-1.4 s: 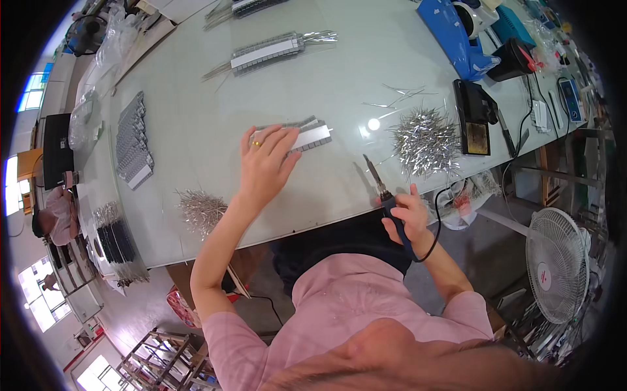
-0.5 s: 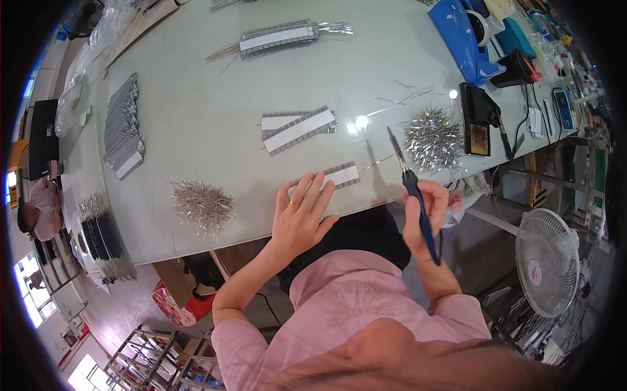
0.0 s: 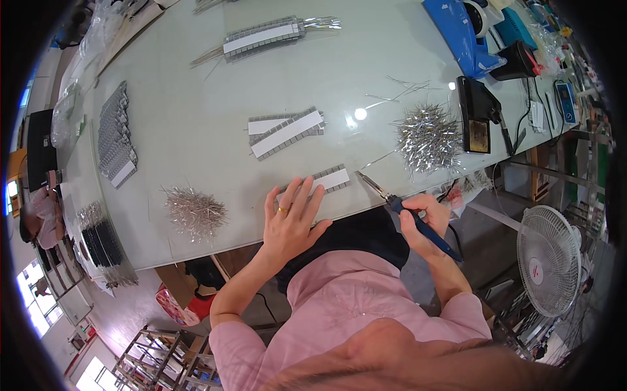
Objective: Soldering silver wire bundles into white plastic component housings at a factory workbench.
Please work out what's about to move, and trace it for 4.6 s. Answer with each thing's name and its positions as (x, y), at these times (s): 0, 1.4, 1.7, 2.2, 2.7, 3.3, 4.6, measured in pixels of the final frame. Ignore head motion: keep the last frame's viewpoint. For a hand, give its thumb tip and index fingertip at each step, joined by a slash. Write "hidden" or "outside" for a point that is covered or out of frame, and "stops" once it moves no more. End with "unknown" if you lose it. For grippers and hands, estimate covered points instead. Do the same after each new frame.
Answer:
blue-handled soldering iron: (404, 209) (390, 218) (385, 217) (390, 208) (365, 214) (340, 224) (327, 223)
left hand: (326, 218)/(320, 188) (326, 218)/(324, 187) (327, 219)/(325, 187) (237, 228)/(220, 210) (279, 232)/(258, 209) (293, 226)/(275, 202) (294, 226)/(278, 202)
right hand: (401, 211)/(405, 203) (391, 222)/(395, 215) (386, 222)/(390, 214) (389, 214)/(396, 205) (366, 217)/(372, 207) (342, 230)/(344, 221) (329, 228)/(330, 220)

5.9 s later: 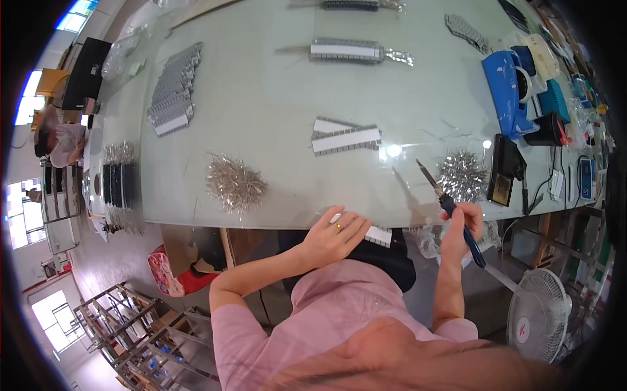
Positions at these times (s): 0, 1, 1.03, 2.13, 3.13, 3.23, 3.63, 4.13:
blue-handled soldering iron: (450, 207) (449, 210) (448, 209) (450, 214) (431, 226) stops
gray strip with white band: (361, 229) (344, 49) stops
gray strip with white band: (346, 140) (342, 142) (342, 142) (352, 140) (357, 188) stops
left hand: (356, 229)/(366, 217) (344, 151)/(348, 125) (343, 151)/(347, 125) (340, 148)/(333, 133) (352, 225)/(360, 193) stops
right hand: (457, 209)/(458, 207) (455, 210)/(457, 210) (452, 210)/(455, 210) (456, 214)/(458, 214) (431, 226)/(436, 225) (429, 225)/(433, 225) (435, 226)/(439, 226) (427, 227)/(434, 224)

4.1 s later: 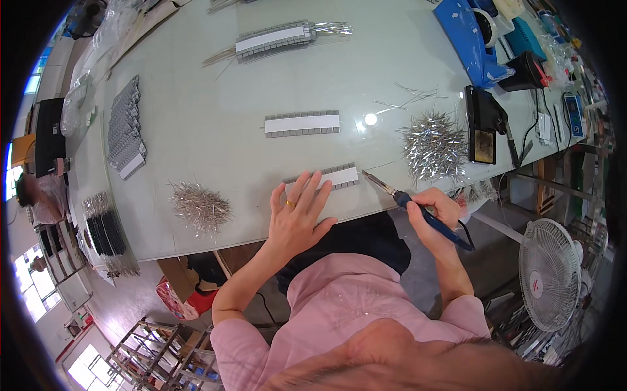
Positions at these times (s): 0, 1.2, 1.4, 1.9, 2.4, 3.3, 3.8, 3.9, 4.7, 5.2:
blue-handled soldering iron: (409, 203) (406, 206) (405, 201) (390, 200) (366, 211) (331, 213) (383, 186) (394, 185) (422, 189) (443, 177)
gray strip with white band: (323, 180) (326, 178) (320, 180) (323, 180) (323, 180) (323, 180) (323, 180) (325, 180) (336, 209) (272, 49)
left hand: (331, 217)/(328, 184) (332, 216)/(332, 182) (329, 220)/(326, 186) (269, 215)/(245, 195) (289, 216)/(267, 191) (298, 214)/(285, 189) (337, 227)/(324, 198) (348, 223)/(330, 180) (335, 221)/(336, 202) (262, 66)/(270, 50)
right hand: (406, 206)/(414, 201) (404, 209)/(412, 204) (407, 202)/(413, 201) (394, 204)/(400, 197) (366, 212)/(372, 206) (332, 216)/(335, 208) (387, 188)/(391, 182) (398, 188)/(404, 179) (426, 190)/(430, 184) (448, 179)/(451, 175)

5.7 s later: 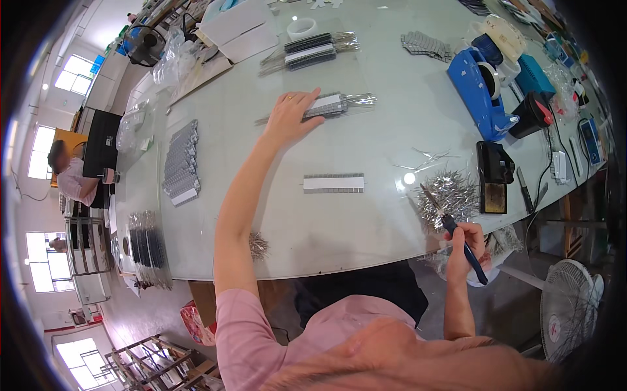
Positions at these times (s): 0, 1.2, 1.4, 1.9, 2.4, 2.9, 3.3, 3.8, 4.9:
blue-handled soldering iron: (453, 229) (460, 239) (460, 241) (428, 251) (413, 252) (406, 252) (414, 251) (407, 250) (393, 252)
gray strip with white band: (334, 183) (334, 183) (334, 183) (335, 232) (339, 227) stops
left hand: (321, 117)/(319, 90) (421, 216)/(415, 187) (399, 241)/(393, 211) (344, 260)/(347, 235) (352, 257)/(352, 231) (352, 257)/(353, 231) (336, 261)/(330, 233) (276, 255)/(263, 236) (300, 257)/(283, 237)
right hand: (457, 228)/(459, 225) (463, 240)/(466, 236) (463, 243)/(466, 239) (431, 252)/(434, 250) (413, 255)/(418, 250) (407, 254)/(411, 249) (411, 253)/(416, 248) (408, 252)/(412, 247) (393, 255)/(398, 249)

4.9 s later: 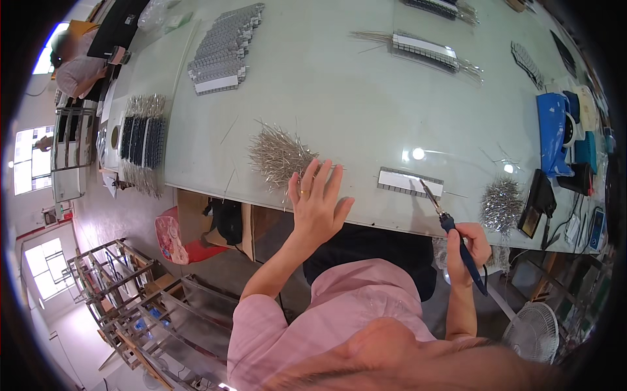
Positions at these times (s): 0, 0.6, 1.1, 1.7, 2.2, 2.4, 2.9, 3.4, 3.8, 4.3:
blue-handled soldering iron: (451, 229) (419, 220) (410, 213) (409, 213) (459, 215) (472, 225) (468, 235) (466, 244) stops
left hand: (347, 198)/(337, 169) (370, 207)/(368, 175) (370, 207)/(369, 176) (368, 208)/(368, 176) (393, 227)/(402, 196) (403, 224)/(413, 185) (402, 224)/(410, 186) (403, 230)/(412, 190) unknown
right hand: (450, 232)/(456, 228) (418, 223)/(426, 216) (408, 215)/(416, 209) (406, 216)/(415, 212) (458, 217)/(463, 215) (472, 226)/(477, 225) (466, 235)/(474, 234) (462, 245)/(471, 244) stops

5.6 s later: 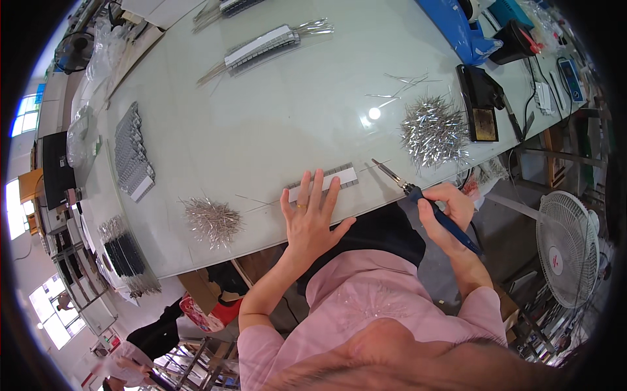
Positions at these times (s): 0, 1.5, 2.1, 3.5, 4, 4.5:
blue-handled soldering iron: (420, 199) (473, 177) (514, 120) hidden hidden hidden
right hand: (419, 201)/(427, 196) (476, 174)/(478, 174) (506, 103)/(506, 113) (309, 38)/(283, 22) (310, 36)/(286, 21) (309, 43)/(288, 23)

